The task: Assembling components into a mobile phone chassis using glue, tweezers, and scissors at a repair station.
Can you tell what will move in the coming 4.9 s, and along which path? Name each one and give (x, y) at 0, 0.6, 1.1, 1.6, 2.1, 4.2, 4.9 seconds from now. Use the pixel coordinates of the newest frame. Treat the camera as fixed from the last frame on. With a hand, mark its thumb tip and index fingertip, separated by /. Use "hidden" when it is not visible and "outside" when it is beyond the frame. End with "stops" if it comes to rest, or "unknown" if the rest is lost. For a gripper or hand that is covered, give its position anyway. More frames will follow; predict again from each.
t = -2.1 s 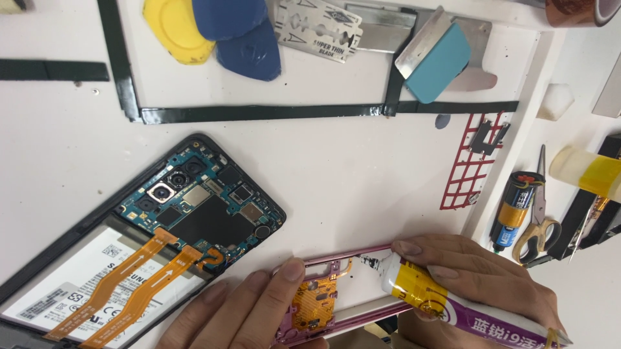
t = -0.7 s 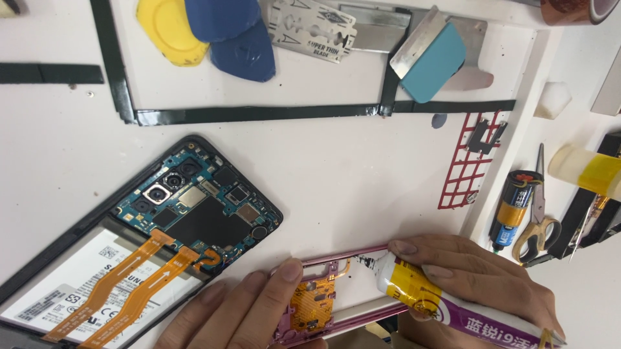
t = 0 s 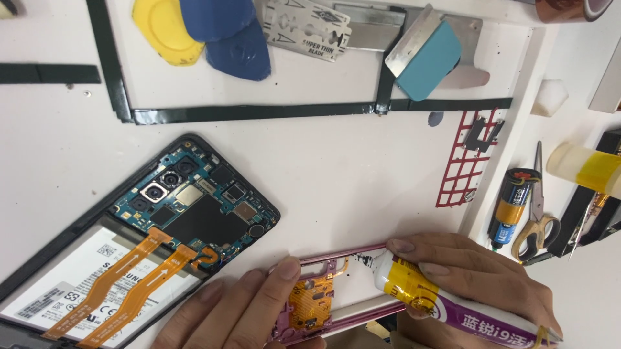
purple and yellow glue tube: (449, 306) (455, 308) (455, 309) (453, 309) (454, 311) (490, 341) (438, 312)
pink phone midframe: (352, 289) (356, 290) (356, 291) (355, 291) (355, 293) (372, 303) (350, 292)
left hand: (313, 341)/(282, 265) (321, 341)/(286, 268) (320, 344)/(285, 269) (318, 342)/(285, 269) (319, 342)/(286, 270) outside (323, 348)/(323, 280)
right hand: (403, 322)/(431, 266) (395, 320)/(433, 271) (395, 319)/(434, 274) (392, 318)/(434, 272) (392, 319)/(433, 273) outside/(463, 301) (405, 327)/(409, 271)

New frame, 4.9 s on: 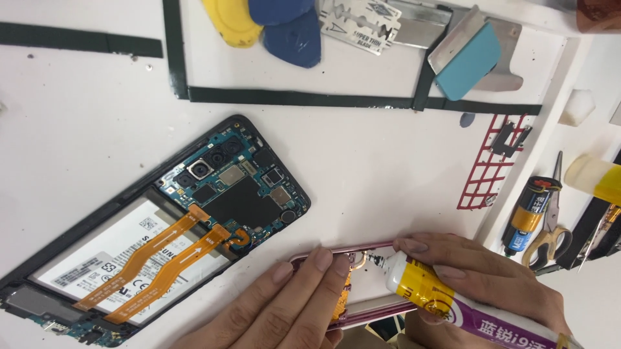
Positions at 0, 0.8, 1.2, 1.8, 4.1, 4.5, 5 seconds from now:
purple and yellow glue tube: (460, 308) (459, 311) (455, 311) (455, 311) outside outside outside
pink phone midframe: (374, 282) (373, 284) (371, 284) (371, 284) (371, 287) (382, 311) (382, 311)
left hand: (344, 336)/(347, 269) (344, 340)/(346, 269) (343, 341)/(344, 270) (344, 342)/(346, 269) outside/(337, 320) outside outside
right hand: (424, 322)/(431, 267) (442, 320)/(427, 269) (443, 320)/(433, 270) (406, 330)/(428, 271) outside outside outside

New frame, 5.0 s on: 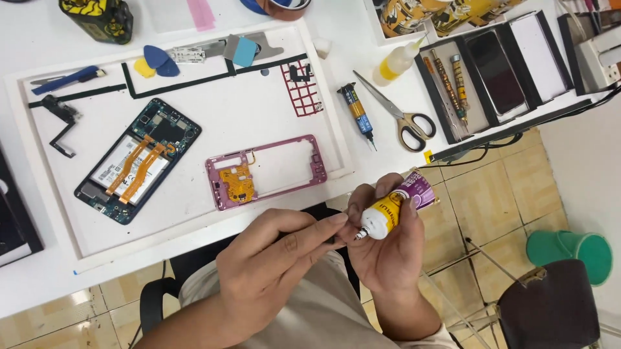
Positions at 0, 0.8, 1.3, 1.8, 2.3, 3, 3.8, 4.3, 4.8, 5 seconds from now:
purple and yellow glue tube: (395, 206) (394, 215) (393, 214) (397, 219) (367, 203) hidden hidden hidden hidden hidden
metal tweezers: (443, 102) (443, 102) (443, 102) (443, 102) (443, 102) (443, 102) (443, 102) (461, 180) (271, 104) (264, 106)
left hand: (326, 241)/(333, 217) (332, 251)/(342, 235) (329, 248)/(340, 234) (305, 253)/(325, 221) (290, 241)/(298, 215) (154, 238)/(130, 218) (276, 216)/(257, 176) (247, 186)/(220, 143) (233, 163)/(222, 137) (229, 161)/(225, 139)
right hand: (406, 200)/(378, 199) (409, 211)/(381, 207) (409, 210)/(378, 207) (407, 219)/(383, 208) (354, 209)/(352, 182) outside (466, 116)/(469, 109) (475, 174)/(481, 165) (254, 119)/(253, 122) (250, 123)/(249, 125)

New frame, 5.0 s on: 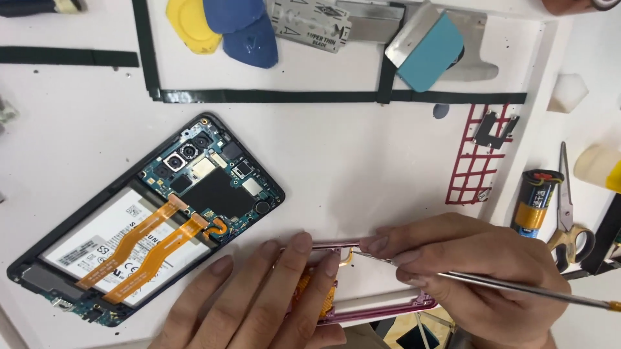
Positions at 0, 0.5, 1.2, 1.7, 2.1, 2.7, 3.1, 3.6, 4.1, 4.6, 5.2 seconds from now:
metal tweezers: (475, 280) (435, 275) (432, 271) (433, 271) (425, 272) (425, 271) (429, 269) (429, 258) (423, 259) (418, 260) (394, 266)
left hand: (345, 342)/(332, 251) (341, 330)/(328, 251) (338, 328)/(327, 250) (340, 328)/(329, 251) (336, 324)/(327, 251) (336, 326)/(327, 252) (339, 327)/(329, 253) (333, 317)/(330, 253) (334, 319)/(329, 252) (334, 318)/(329, 253) (327, 322)/(323, 253)
right hand: (412, 274)/(401, 264) (395, 273)/(387, 262) (394, 268)/(385, 260) (390, 267)/(386, 258) (384, 272)/(384, 257) (383, 270)/(384, 256) (385, 270)/(385, 255) (393, 267)/(389, 253) (388, 266)/(383, 253) (388, 271)/(384, 255) (382, 271)/(382, 257)

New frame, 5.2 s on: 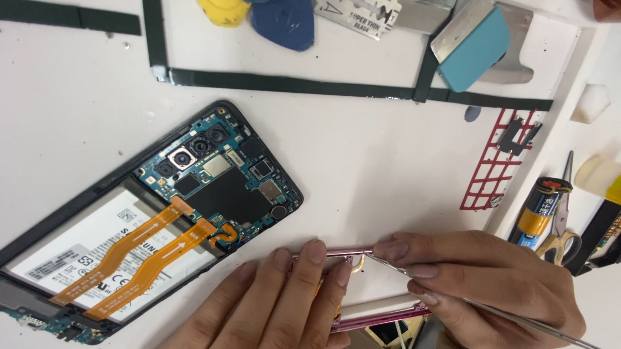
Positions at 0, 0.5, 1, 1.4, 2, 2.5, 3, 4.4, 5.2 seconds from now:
pink phone midframe: (367, 289) (370, 290) (371, 292) (370, 290) (369, 289) (368, 289) (369, 290) (406, 327) (410, 326)
metal tweezers: (480, 306) (481, 310) (487, 311) (487, 311) (485, 310) (484, 309) (485, 311) outside outside
left hand: (350, 340)/(346, 264) (356, 342)/(346, 264) (358, 342)/(348, 264) (359, 345)/(348, 265) (356, 340)/(348, 264) (356, 339)/(347, 263) (357, 343)/(347, 265) outside/(384, 283) outside/(385, 282)
right hand: (417, 289)/(417, 274) (434, 288)/(414, 278) (425, 297)/(421, 278) (427, 293)/(418, 281) (421, 289)/(409, 278) (420, 289)/(410, 278) (419, 288)/(413, 278) outside outside/(455, 333)

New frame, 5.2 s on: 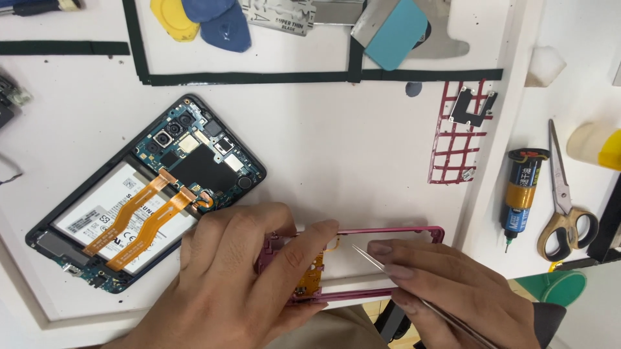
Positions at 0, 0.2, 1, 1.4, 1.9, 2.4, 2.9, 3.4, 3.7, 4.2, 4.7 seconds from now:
pink phone midframe: (349, 266) (338, 254) (335, 238) (334, 237) (335, 237) (334, 238) (335, 239) (335, 239) (339, 242) (343, 246) (358, 276)
metal tweezers: (431, 306) (410, 283) (401, 270) (401, 268) (402, 268) (401, 269) (405, 269) (404, 270) (404, 271) (411, 276) outside
left hand: (328, 292)/(325, 228) (329, 285)/(319, 218) (333, 262)/(317, 205) (327, 258)/(316, 203) (326, 259)/(318, 201) (329, 263)/(315, 203) (328, 264)/(317, 204) (326, 267)/(316, 207) (330, 269)/(319, 207) (331, 271)/(321, 211) (331, 316)/(343, 236)
right hand: (396, 289)/(389, 271) (378, 269)/(370, 251) (373, 260)/(369, 243) (373, 260)/(369, 242) (372, 259)/(368, 241) (372, 260)/(368, 244) (379, 263)/(374, 244) (377, 258)/(369, 244) (374, 258)/(370, 244) (385, 274)/(374, 249) outside

